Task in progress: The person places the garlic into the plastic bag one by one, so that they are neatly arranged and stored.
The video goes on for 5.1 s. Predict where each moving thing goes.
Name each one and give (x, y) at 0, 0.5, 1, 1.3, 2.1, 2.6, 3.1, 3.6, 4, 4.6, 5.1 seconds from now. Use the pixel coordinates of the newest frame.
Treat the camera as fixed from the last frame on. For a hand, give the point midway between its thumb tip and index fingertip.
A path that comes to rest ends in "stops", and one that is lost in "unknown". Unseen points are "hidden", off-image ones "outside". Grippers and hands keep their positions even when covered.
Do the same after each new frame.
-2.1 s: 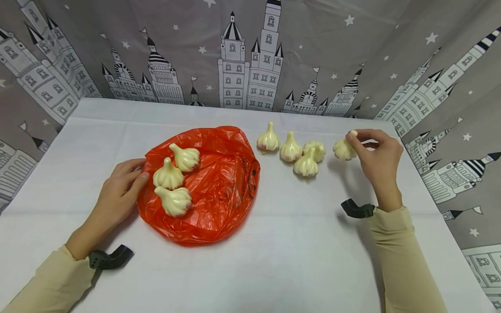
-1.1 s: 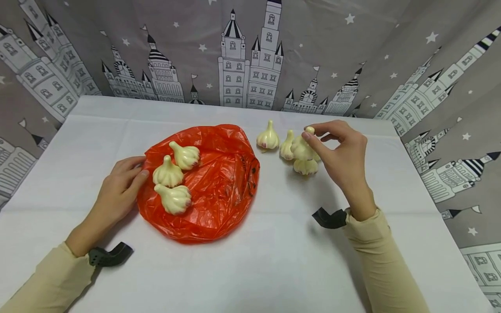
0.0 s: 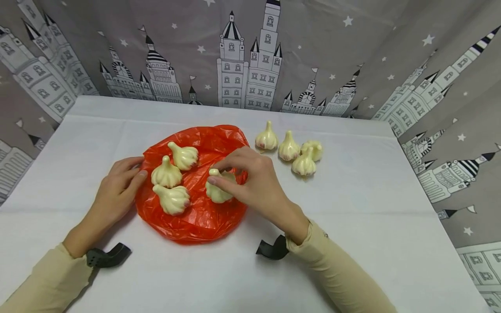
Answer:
white garlic bulb: (220, 188) (201, 205) (200, 217) stops
right hand: (203, 177) (181, 196) (177, 211) (176, 215) (193, 189) (216, 168) (222, 165) (242, 155) (282, 146) (300, 142) (298, 149)

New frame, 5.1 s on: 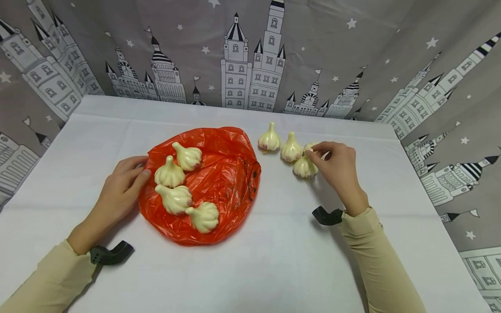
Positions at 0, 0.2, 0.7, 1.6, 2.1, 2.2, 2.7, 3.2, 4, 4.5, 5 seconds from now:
white garlic bulb: (305, 166) (305, 166) (307, 164) (307, 159) (292, 157) (286, 160) (264, 160) (231, 162) (200, 180) (197, 185) (196, 175)
right hand: (300, 150) (299, 152) (300, 150) (302, 144) (286, 143) (282, 144) (255, 146) (220, 150) (184, 168) (184, 176) (198, 170)

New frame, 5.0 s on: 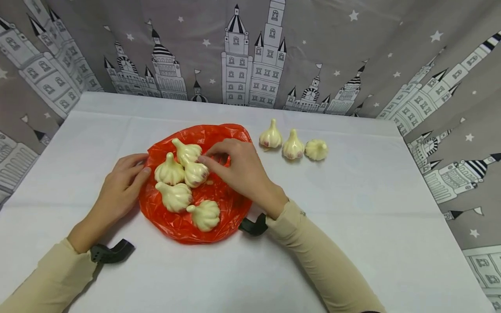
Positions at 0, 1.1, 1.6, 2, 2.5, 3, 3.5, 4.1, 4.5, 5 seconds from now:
white garlic bulb: (316, 150) (316, 150) (316, 150) (316, 150) (316, 150) (312, 144) (314, 142) (316, 141) (316, 136) (314, 132)
right hand: (194, 160) (276, 131) (320, 120) (324, 120) (321, 126) (309, 137) (312, 137) (318, 132) (318, 127) (317, 124)

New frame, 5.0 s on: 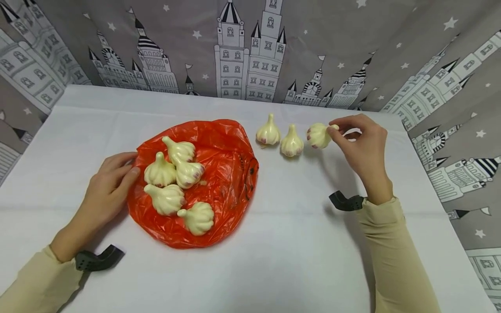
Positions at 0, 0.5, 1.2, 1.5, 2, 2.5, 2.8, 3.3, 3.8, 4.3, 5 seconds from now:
white garlic bulb: (319, 135) (305, 130) (240, 137) (217, 141) (209, 151) (207, 158) (207, 157) stops
right hand: (322, 126) (308, 121) (238, 126) (212, 132) (203, 143) (197, 150) (198, 154) (204, 141) (218, 136) (240, 133) (292, 129)

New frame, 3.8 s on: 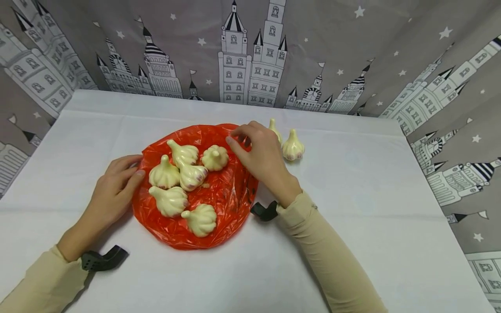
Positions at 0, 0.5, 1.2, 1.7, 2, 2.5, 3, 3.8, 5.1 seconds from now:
white garlic bulb: (293, 148) (293, 148) (293, 148) (291, 149) (291, 149) (294, 145) (276, 149) (227, 179) (221, 192)
right hand: (221, 139) (243, 136) (293, 132) (285, 133) (284, 135) (288, 130) (270, 133) (214, 166) (206, 176)

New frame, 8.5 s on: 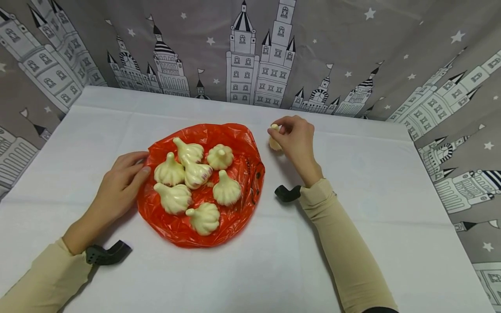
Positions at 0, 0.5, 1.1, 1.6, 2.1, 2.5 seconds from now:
white garlic bulb: (276, 138) (274, 132) (254, 153) (245, 165) (244, 170) (243, 171)
right hand: (262, 128) (260, 121) (234, 144) (223, 158) (221, 163) (221, 164)

